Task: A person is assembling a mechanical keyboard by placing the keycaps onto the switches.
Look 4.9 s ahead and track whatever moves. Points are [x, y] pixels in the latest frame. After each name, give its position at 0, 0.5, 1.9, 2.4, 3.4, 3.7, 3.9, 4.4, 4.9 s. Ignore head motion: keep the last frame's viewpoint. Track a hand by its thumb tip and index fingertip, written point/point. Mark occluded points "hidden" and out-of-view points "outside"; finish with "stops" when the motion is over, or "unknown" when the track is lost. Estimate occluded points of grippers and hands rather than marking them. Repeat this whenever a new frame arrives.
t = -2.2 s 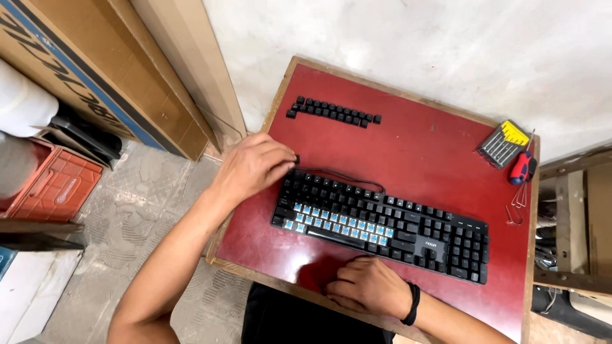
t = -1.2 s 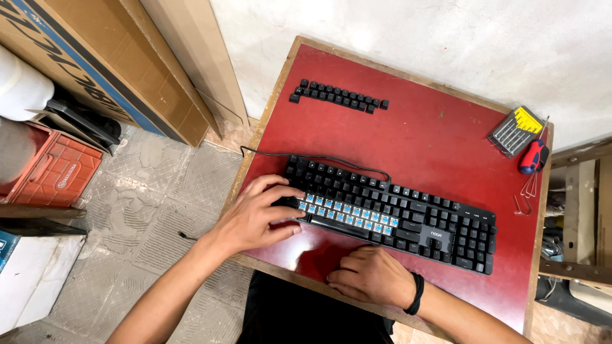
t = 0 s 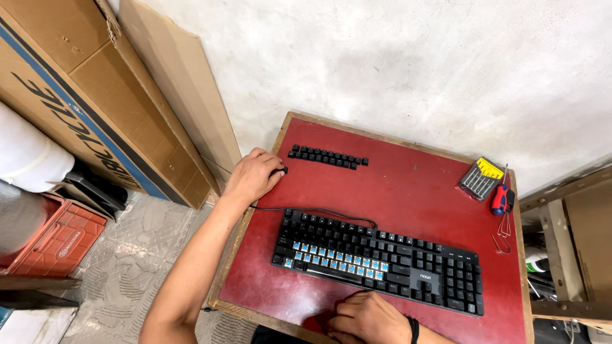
black keycap: [284, 170] [278, 201] [287, 262] stops
black keycap: [295, 148] [295, 148] [295, 148] [296, 147] [295, 242] stops
left hand: [282, 172]/[281, 167] [276, 203]/[275, 200] [280, 198]/[282, 194] [277, 148]/[297, 144] [291, 249]/[295, 244] [293, 256]/[293, 247] [293, 260]/[295, 245] [294, 178]/[296, 173] [308, 155]/[305, 145]

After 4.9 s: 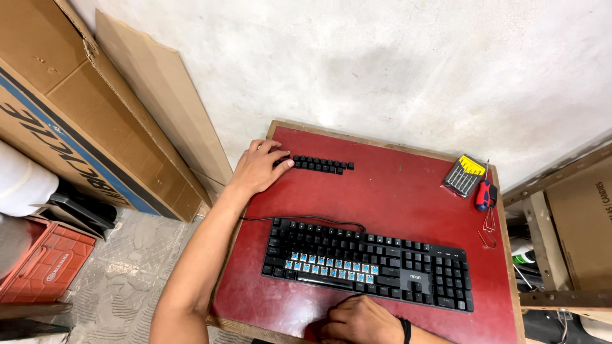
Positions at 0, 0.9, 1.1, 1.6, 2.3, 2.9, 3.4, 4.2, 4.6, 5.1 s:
black keycap: [289, 157] [274, 206] [286, 243] hidden hidden hidden hidden [298, 256] stops
black keycap: [296, 158] [296, 158] [296, 158] [296, 158] [296, 158] [296, 158] [296, 158] [295, 158] [265, 159] [275, 192]
left hand: [292, 163]/[290, 154] [273, 208]/[274, 205] [285, 250]/[286, 243] [292, 268]/[291, 259] [288, 272]/[293, 251] [292, 281]/[292, 256] [293, 278]/[293, 255] [300, 167]/[297, 153] [261, 162]/[266, 155] [272, 196]/[274, 189]

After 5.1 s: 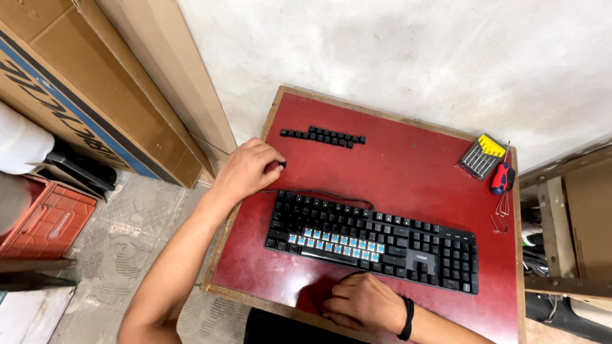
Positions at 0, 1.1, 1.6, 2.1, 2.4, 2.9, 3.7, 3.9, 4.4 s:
black keycap: [282, 164] hidden hidden hidden hidden [310, 234] stops
black keycap: [312, 129] [312, 129] [312, 129] [312, 129] [312, 129] [312, 129] [279, 124] [270, 134] [297, 200]
left hand: [279, 168]/[281, 162] [304, 266]/[311, 225] [305, 268]/[310, 228] [306, 267]/[307, 233] [305, 266]/[307, 236] [308, 198]/[310, 172] [277, 123]/[282, 119] [270, 138]/[272, 132] [303, 200]/[302, 198]

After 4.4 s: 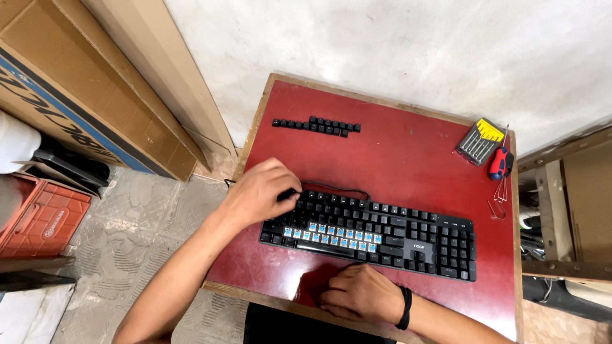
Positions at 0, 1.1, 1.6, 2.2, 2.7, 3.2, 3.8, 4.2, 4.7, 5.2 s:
black keycap: [292, 192] hidden hidden hidden hidden [314, 228] stops
black keycap: [313, 119] [313, 119] [313, 119] [313, 119] [313, 119] [313, 119] [314, 119] [288, 109] [307, 158] [324, 224]
left hand: [297, 192]/[297, 190] [309, 261]/[314, 227] [309, 263]/[312, 228] [310, 257]/[313, 226] [309, 257]/[311, 230] [311, 206]/[315, 178] [317, 127]/[314, 117] [286, 112]/[288, 112] [302, 159]/[303, 157] [323, 231]/[318, 230]

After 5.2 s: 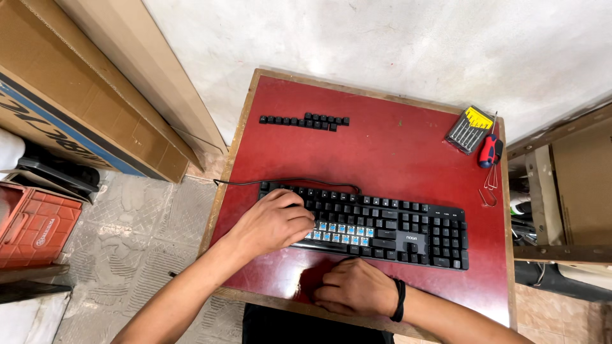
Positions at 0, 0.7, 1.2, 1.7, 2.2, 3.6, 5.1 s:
black keycap: [308, 116] [308, 116] [308, 116] [308, 116] [308, 116] [287, 107] hidden
left hand: [313, 228]/[309, 227] [312, 251]/[318, 219] [312, 256]/[315, 225] [311, 256]/[307, 230] [313, 258]/[315, 225] [282, 110]/[292, 100] [321, 249]/[325, 227]
right hand: [315, 302]/[317, 298] [315, 301]/[316, 297] [316, 302]/[317, 297] [316, 300]/[317, 297] [316, 302]/[316, 298] [323, 291]/[349, 291] [318, 301]/[319, 296]

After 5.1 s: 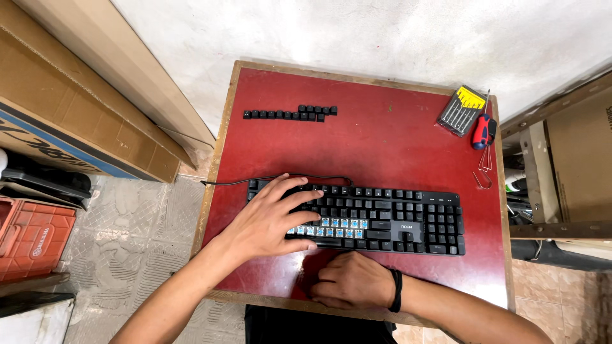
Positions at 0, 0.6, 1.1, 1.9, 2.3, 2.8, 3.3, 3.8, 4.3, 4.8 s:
black keycap: [302, 108] [302, 108] [302, 108] [302, 108] [302, 108] [302, 110] [286, 95] [299, 116] [321, 218] [327, 221]
left hand: [313, 245]/[315, 223] [312, 255]/[316, 222] [309, 255]/[314, 224] [310, 258]/[315, 225] [315, 226]/[313, 203] [308, 128]/[305, 104] [290, 97]/[287, 84] [295, 122]/[296, 116] [321, 221]/[323, 212] [322, 220]/[314, 228]
right hand: [313, 297]/[315, 292] [313, 298]/[314, 292] [313, 298]/[315, 292] [314, 298]/[315, 293] [313, 300]/[310, 294] [317, 302]/[312, 299] [322, 304]/[313, 296] [315, 311]/[309, 303] [313, 298]/[315, 293] [315, 296]/[317, 293]

